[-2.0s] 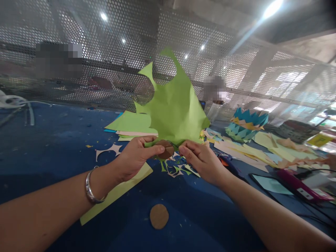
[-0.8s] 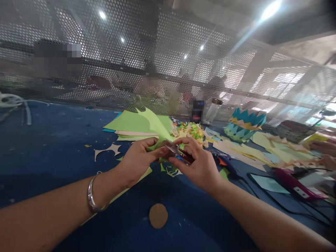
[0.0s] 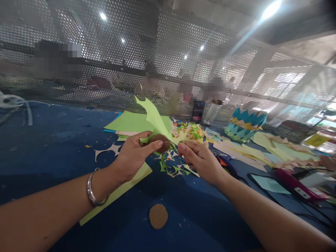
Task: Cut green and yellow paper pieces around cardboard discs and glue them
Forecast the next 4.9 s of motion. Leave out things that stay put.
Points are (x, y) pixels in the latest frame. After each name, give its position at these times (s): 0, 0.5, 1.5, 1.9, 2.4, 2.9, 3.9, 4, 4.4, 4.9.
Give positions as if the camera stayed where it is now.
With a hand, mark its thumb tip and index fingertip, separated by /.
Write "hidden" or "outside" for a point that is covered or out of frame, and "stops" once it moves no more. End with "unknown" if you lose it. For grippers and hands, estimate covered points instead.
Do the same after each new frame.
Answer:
jagged green paper sheet: (156, 121) (152, 125) (165, 126) (168, 124) (168, 130) (159, 131) (174, 139) (175, 135) (171, 126) (176, 132)
brown cardboard disc: (161, 143) (164, 148) (168, 154) (167, 154) (167, 156) (164, 152) (165, 146) (163, 143) (161, 141) (166, 147)
small thread snips: (176, 146) (176, 145) (177, 149) (177, 149) (177, 149) (175, 147) (178, 139) (177, 139) (176, 141) (177, 142)
left hand: (164, 142)/(164, 140) (167, 147)/(168, 147) (172, 155)/(173, 151) (171, 155)/(175, 152) (172, 156)/(176, 154) (170, 151)/(171, 152) (172, 146)/(173, 142) (169, 143)/(170, 140) (167, 141)/(167, 137) (171, 147)/(172, 147)
right hand: (179, 145)/(181, 158) (179, 144)/(182, 160) (177, 146)/(183, 162) (177, 147)/(185, 162) (178, 147)/(188, 163) (177, 150)/(189, 161) (176, 147)/(177, 153) (181, 143)/(178, 154) (181, 142)/(180, 156) (180, 143)/(182, 159)

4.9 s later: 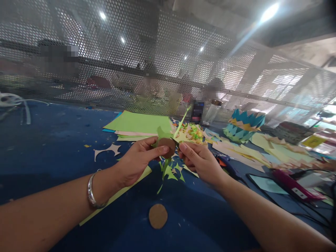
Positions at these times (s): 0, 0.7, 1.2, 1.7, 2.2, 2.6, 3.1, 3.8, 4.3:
jagged green paper sheet: (176, 133) (179, 131) (180, 136) (180, 138) (179, 140) stops
left hand: (171, 148)/(172, 147) (171, 149)/(173, 147) (169, 147)/(167, 154) (169, 149)/(169, 155) (169, 150)/(166, 158) (169, 152)/(160, 159) (168, 153)/(162, 161) (167, 154)/(164, 161) (167, 155)/(165, 162)
right hand: (180, 144)/(182, 160) (181, 144)/(184, 160) (181, 147)/(186, 161) (180, 147)/(187, 161) (179, 148)/(187, 161) (178, 148)/(187, 162) (178, 149)/(186, 162) (178, 150)/(188, 163) (178, 150)/(190, 162)

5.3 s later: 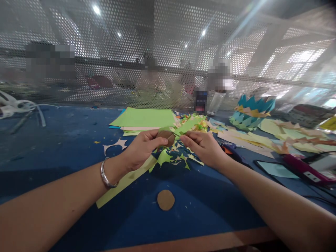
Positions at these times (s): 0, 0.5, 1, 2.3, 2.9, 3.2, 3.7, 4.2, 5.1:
jagged green paper sheet: (182, 130) (181, 132) (181, 130) (180, 131) (179, 132) (178, 133) (177, 135) (176, 137) (177, 133)
brown cardboard disc: (166, 139) (167, 141) (166, 141) (166, 142) stops
small thread snips: (179, 136) (178, 138) (177, 137) (177, 139) (177, 140) (176, 141) (176, 141) (176, 143) (178, 138)
left hand: (170, 140)/(174, 140) (171, 143)/(174, 144) (171, 143)/(173, 144) (171, 146)/(176, 144) (169, 149)/(177, 146) (168, 150)/(174, 150) (166, 151)/(171, 153) (166, 153)/(169, 154) (168, 149)/(170, 150)
right hand: (181, 137)/(192, 148) (180, 139)/(190, 149) (180, 139)/(193, 149) (179, 140)/(193, 150) (179, 141)/(192, 151) (178, 142)/(192, 151) (178, 143)/(193, 151) (177, 144)/(192, 152) (180, 139)/(192, 150)

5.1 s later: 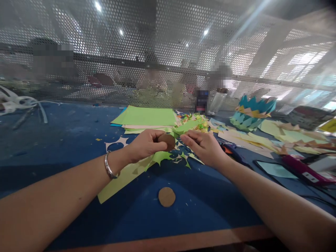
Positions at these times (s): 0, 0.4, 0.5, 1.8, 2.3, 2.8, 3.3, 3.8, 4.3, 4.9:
jagged green paper sheet: (178, 131) (173, 129) (176, 133) (170, 133) (170, 123) (167, 127) (171, 134) stops
brown cardboard disc: (166, 142) (159, 123) (159, 122) (169, 170) stops
small thread snips: (180, 136) (182, 130) (181, 130) (191, 127) (187, 147) (184, 135) (186, 134) (193, 124) stops
green paper circle: hidden (163, 128) (165, 127) (180, 134) (174, 154) (170, 162) stops
left hand: (169, 147)/(171, 148) (163, 125)/(155, 129) (164, 125)/(156, 133) (168, 142)/(162, 142) (159, 128)/(156, 133) (155, 124)/(155, 125) (164, 132)/(168, 131) (157, 127)/(158, 127) (156, 126)/(157, 126) (153, 123)/(155, 123)
right hand: (181, 137)/(193, 148) (183, 131)/(186, 142) (183, 131)/(185, 142) (184, 134)/(190, 139) (176, 154)/(183, 156) (179, 139)/(186, 145) (182, 136)/(191, 143) (191, 127)/(200, 136) (190, 128)/(202, 137) (192, 129)/(204, 138)

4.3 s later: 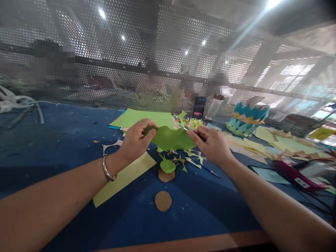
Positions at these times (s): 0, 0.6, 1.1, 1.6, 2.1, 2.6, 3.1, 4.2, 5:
jagged green paper sheet: (171, 138) (171, 137) (171, 137) (172, 135) (175, 148) (171, 134) (166, 125) (158, 122) (130, 114)
small thread snips: (190, 131) (190, 131) (190, 132) (193, 126) (186, 139) (202, 122) (199, 123) (206, 127) (184, 129)
left hand: (154, 130)/(156, 130) (152, 127)/(154, 127) (154, 127)/(156, 126) (158, 126)/(154, 125) (173, 141)/(173, 138) (153, 122)/(149, 122) (146, 118)/(143, 117) unknown
right hand: (188, 133)/(199, 142) (189, 134)/(201, 143) (189, 135)/(204, 144) (193, 130)/(202, 140) (181, 142)/(195, 148) (203, 120)/(207, 135) (198, 122)/(200, 135) (195, 130)/(202, 132) (186, 128)/(186, 141)

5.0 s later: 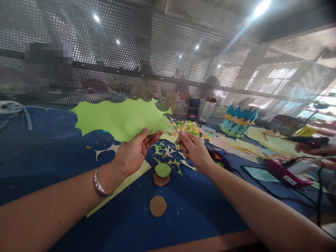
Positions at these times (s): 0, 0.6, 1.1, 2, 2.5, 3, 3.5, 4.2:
jagged green paper sheet: (123, 119) (121, 119) (122, 119) (133, 121) (144, 125) (137, 118) (135, 123) (142, 124)
small thread snips: (178, 133) (177, 137) (177, 136) (182, 132) (187, 135) (191, 130) (175, 150) (175, 153)
left hand: (153, 129)/(154, 127) (156, 129)/(157, 127) (154, 130)/(158, 126) (161, 137)/(166, 135) (166, 144)/(173, 142) (157, 138)/(160, 137) (135, 129)/(136, 127) (140, 163)/(144, 156)
right hand: (179, 131)/(180, 144) (178, 131)/(178, 146) (178, 130)/(178, 145) (183, 127)/(183, 142) (186, 125)/(190, 140) (192, 122)/(190, 137) (170, 152)/(183, 157) (167, 157)/(179, 159)

